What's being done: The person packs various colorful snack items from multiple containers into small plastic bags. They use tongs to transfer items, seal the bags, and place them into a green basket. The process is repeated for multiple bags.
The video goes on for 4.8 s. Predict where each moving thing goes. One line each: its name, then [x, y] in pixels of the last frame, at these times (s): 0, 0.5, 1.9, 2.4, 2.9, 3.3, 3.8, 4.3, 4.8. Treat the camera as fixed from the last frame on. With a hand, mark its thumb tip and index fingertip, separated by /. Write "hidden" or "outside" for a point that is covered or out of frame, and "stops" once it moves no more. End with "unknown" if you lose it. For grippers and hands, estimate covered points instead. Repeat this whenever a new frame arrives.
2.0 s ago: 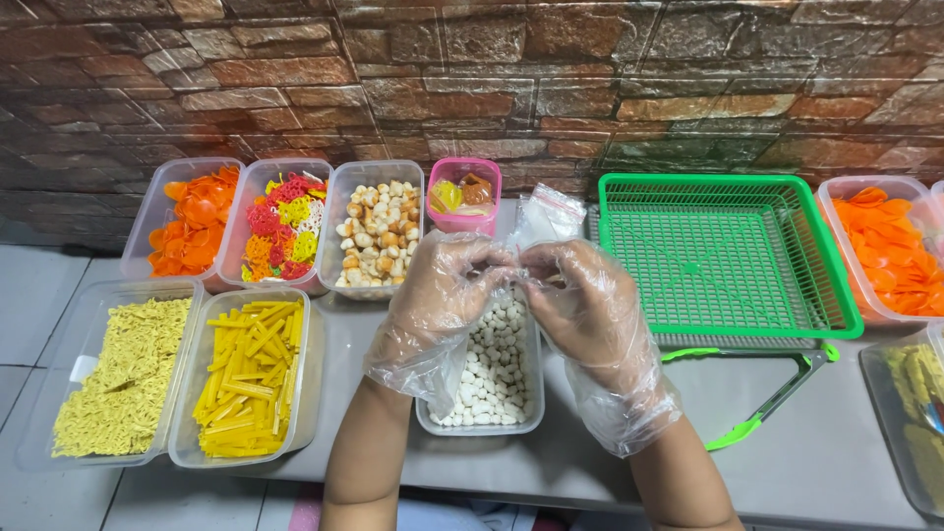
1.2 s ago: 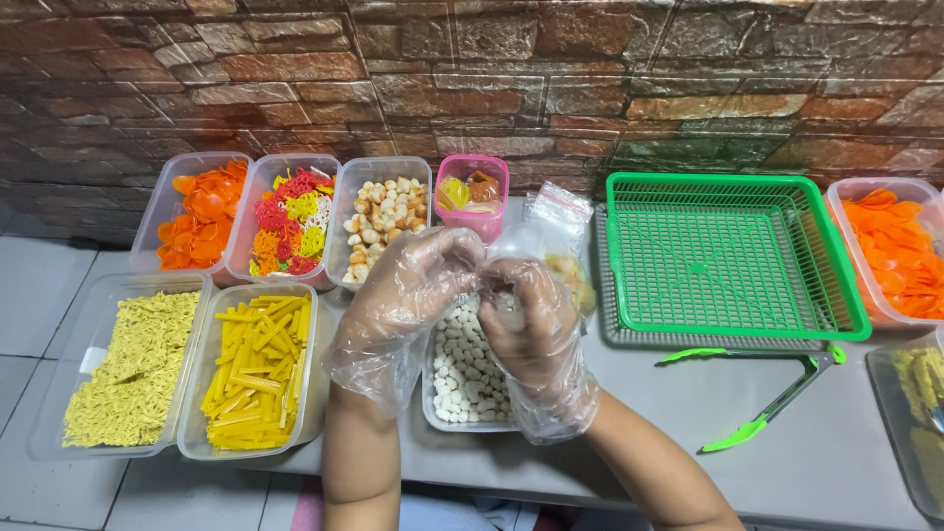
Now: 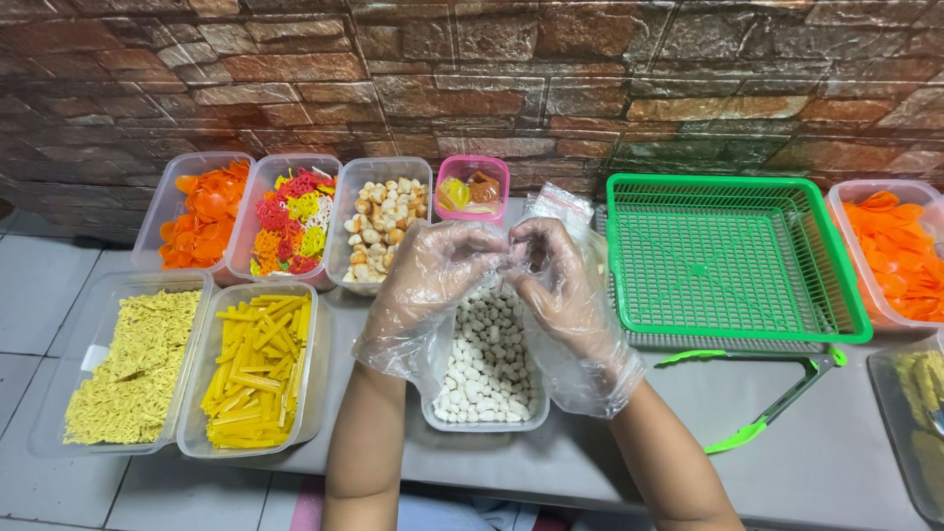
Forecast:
small clear zip bag with red seal: [506, 263] [526, 267] [527, 262] [521, 261] stops
left hand: [505, 263]/[512, 245] [533, 261]/[538, 249] [524, 256]/[529, 240] [524, 240]/[525, 233] [524, 231]/[520, 230] [521, 231]/[522, 221] [516, 234]/[511, 215] [516, 237]/[518, 216] [517, 239]/[520, 217]
right hand: [505, 268]/[518, 229] [539, 262]/[532, 223] [536, 259]/[539, 229] [530, 265]/[526, 238] [552, 257]/[533, 257] [518, 252]/[519, 238] stops

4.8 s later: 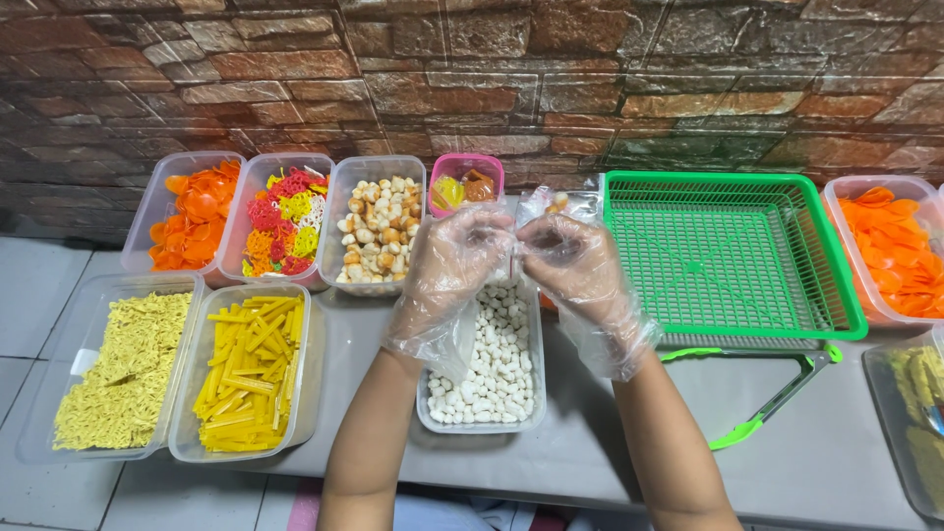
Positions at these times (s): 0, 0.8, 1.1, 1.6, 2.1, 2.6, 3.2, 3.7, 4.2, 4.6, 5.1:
small clear zip bag with red seal: [512, 257] [522, 242] [513, 250] [511, 257] [515, 254] [516, 247] [510, 246] [517, 256] [509, 265] [474, 266] [443, 288]
left hand: [510, 239]/[514, 217] [524, 278]/[511, 207] [521, 255]/[520, 219] [527, 269]/[508, 243] [510, 250]/[507, 235] [523, 276]/[517, 234] [493, 275]/[498, 232] [505, 272]/[503, 225] [499, 290]/[501, 247] [467, 285]/[449, 257] [449, 320]/[429, 282]
right hand: [512, 255]/[515, 233] [530, 243]/[546, 240] [516, 257]/[527, 249] [513, 271]/[508, 265] [493, 280]/[493, 244] [521, 260]/[510, 244] [509, 260]/[504, 247] [524, 265]/[518, 258] [511, 287]/[503, 256] [505, 282]/[501, 259] [473, 339]/[456, 327]

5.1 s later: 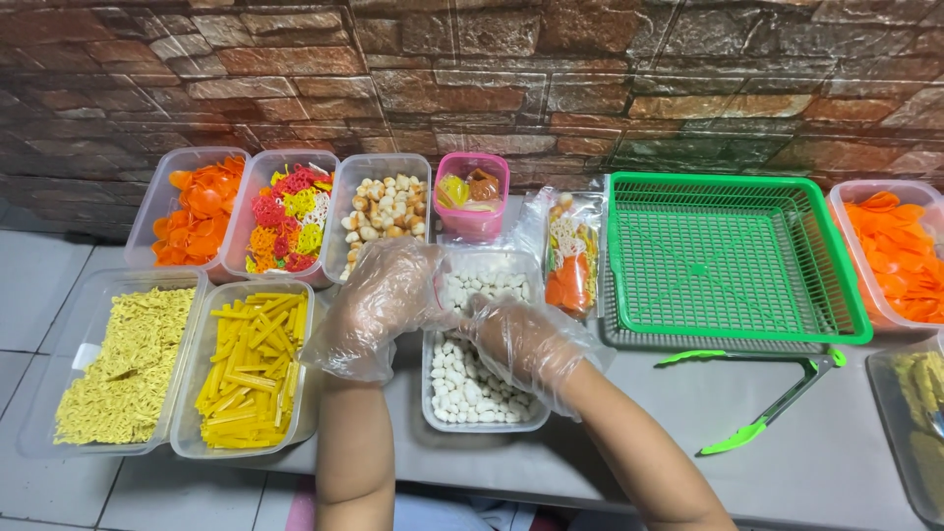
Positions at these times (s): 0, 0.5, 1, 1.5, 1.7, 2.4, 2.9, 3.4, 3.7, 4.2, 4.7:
small clear zip bag with red seal: [451, 286] [460, 293] [475, 298] [475, 299] [475, 299] [478, 295] [463, 289] [470, 290] [477, 289] stops
handful of white snack pieces: [472, 323] [485, 310] [493, 301] [486, 299] [484, 299] [478, 298] hidden hidden hidden hidden hidden
left hand: [457, 318]/[437, 280] [419, 278]/[437, 266] [476, 319]/[474, 293] [493, 331]/[486, 291] [510, 331]/[491, 283] [492, 326]/[469, 289] [476, 314]/[463, 278] [473, 311]/[468, 276] [491, 300]/[494, 281] [496, 300]/[497, 279] [493, 318]/[477, 269]
right hand: [480, 337]/[463, 325] [507, 292]/[484, 296] [491, 304]/[475, 283] [492, 299]/[474, 271] [500, 302]/[467, 272] [487, 304]/[487, 296] [498, 337]/[486, 328] [488, 297]/[486, 299] [491, 288]/[472, 273] [500, 285]/[483, 274] [499, 335]/[498, 314]

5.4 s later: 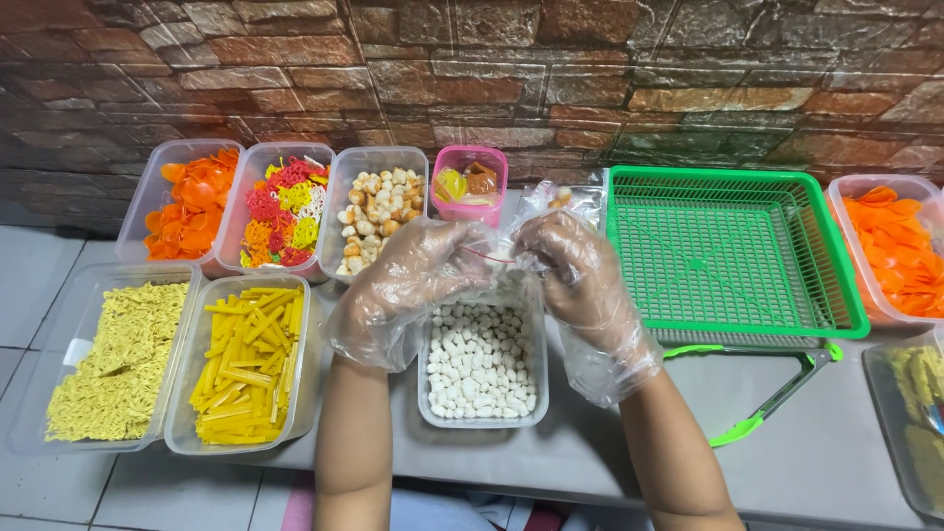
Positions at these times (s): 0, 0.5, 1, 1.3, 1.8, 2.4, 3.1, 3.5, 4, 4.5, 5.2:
small clear zip bag with red seal: [499, 267] [490, 259] [482, 269] [474, 276] [466, 285] [459, 284] [451, 273] [475, 258] [501, 240] [500, 260] [493, 255]
handful of white snack pieces: [493, 276] [482, 268] [478, 271] [465, 277] [454, 282] [448, 281] [426, 267] [468, 261] [500, 250] [497, 275] [493, 263]
left hand: [501, 294]/[497, 256] [504, 295]/[507, 264] [489, 287]/[489, 263] [487, 290]/[486, 258] [459, 299]/[462, 266] [459, 305]/[457, 273] [440, 283]/[438, 258] [466, 265]/[460, 258] [504, 267]/[483, 251] [501, 254]/[495, 258] [500, 281]/[504, 232]
right hand: [542, 257]/[519, 251] [522, 241]/[522, 248] [495, 303]/[495, 263] [493, 314]/[490, 283] [489, 322]/[485, 306] [486, 323]/[476, 300] [482, 302]/[488, 289] [499, 257]/[518, 222] [515, 275]/[517, 236] [506, 288]/[503, 252] [507, 286]/[515, 265]

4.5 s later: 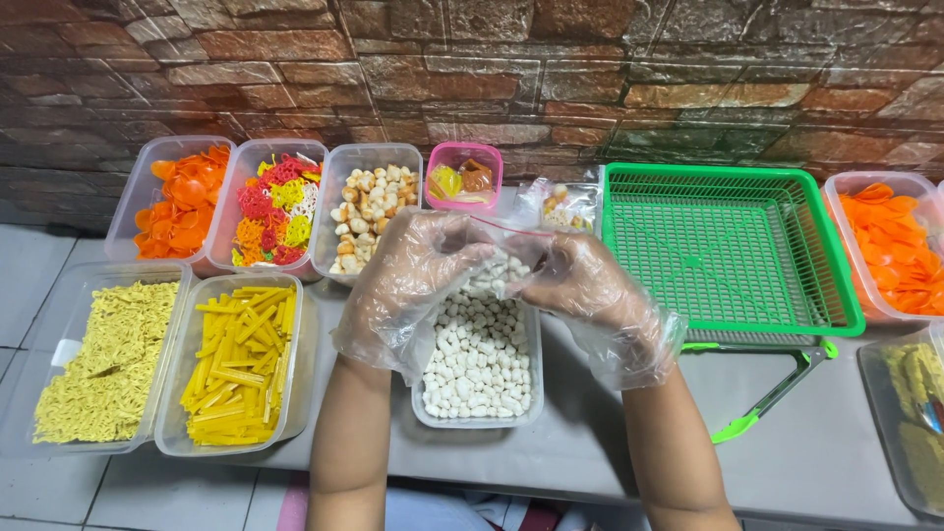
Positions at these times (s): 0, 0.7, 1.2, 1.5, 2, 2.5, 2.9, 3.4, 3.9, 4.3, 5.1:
left hand: [500, 250]/[494, 254] [499, 277]/[503, 228] [501, 270]/[506, 247] [496, 261]/[504, 246] [510, 269]/[511, 256] [504, 244]/[502, 248] [519, 270]/[522, 253] [515, 247]/[510, 243] [512, 250]/[511, 238] [519, 255]/[516, 246] [508, 243]/[507, 236]
right hand: [505, 284]/[502, 248] [506, 282]/[514, 261] [504, 274]/[504, 246] [499, 273]/[502, 247] [513, 264]/[515, 249] [512, 257]/[521, 243] [516, 256]/[521, 236] [513, 262]/[513, 243] [520, 251]/[527, 242] [521, 247]/[531, 246] [528, 245]/[531, 230]

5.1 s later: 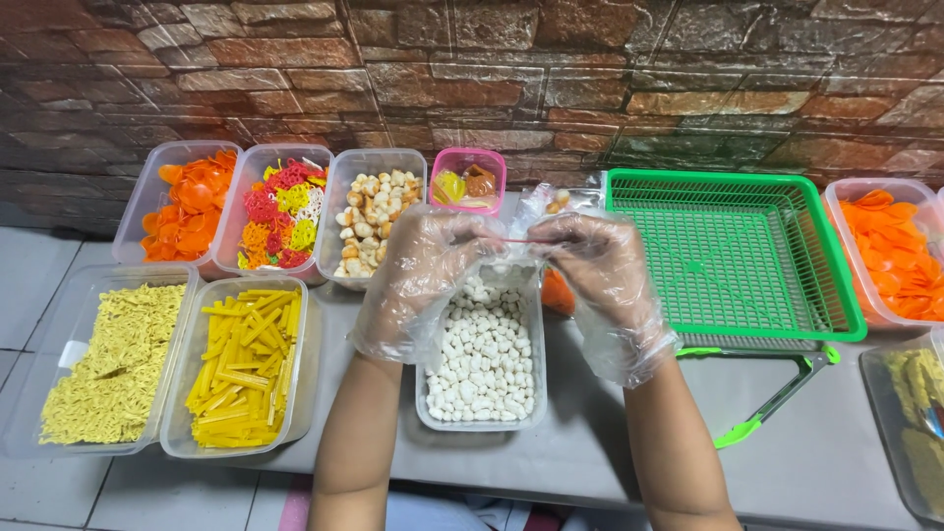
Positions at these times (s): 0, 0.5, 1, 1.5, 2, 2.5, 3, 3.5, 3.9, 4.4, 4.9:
left hand: [508, 247]/[507, 240] [512, 239]/[518, 228] [522, 233]/[521, 219] [523, 243]/[517, 220] [526, 245]/[521, 229] [523, 248]/[521, 232] [524, 249]/[527, 240] [502, 281]/[526, 239] [496, 274]/[501, 234] [499, 270]/[494, 242] [519, 252]/[518, 239]
right hand: [528, 249]/[531, 235] [527, 244]/[529, 244] [525, 256]/[527, 243] [528, 251]/[529, 229] [532, 258]/[532, 232] [530, 257]/[531, 237] [530, 254]/[535, 241] [537, 255]/[539, 245] [527, 256]/[530, 254] [524, 258]/[523, 256] [527, 262]/[523, 256]

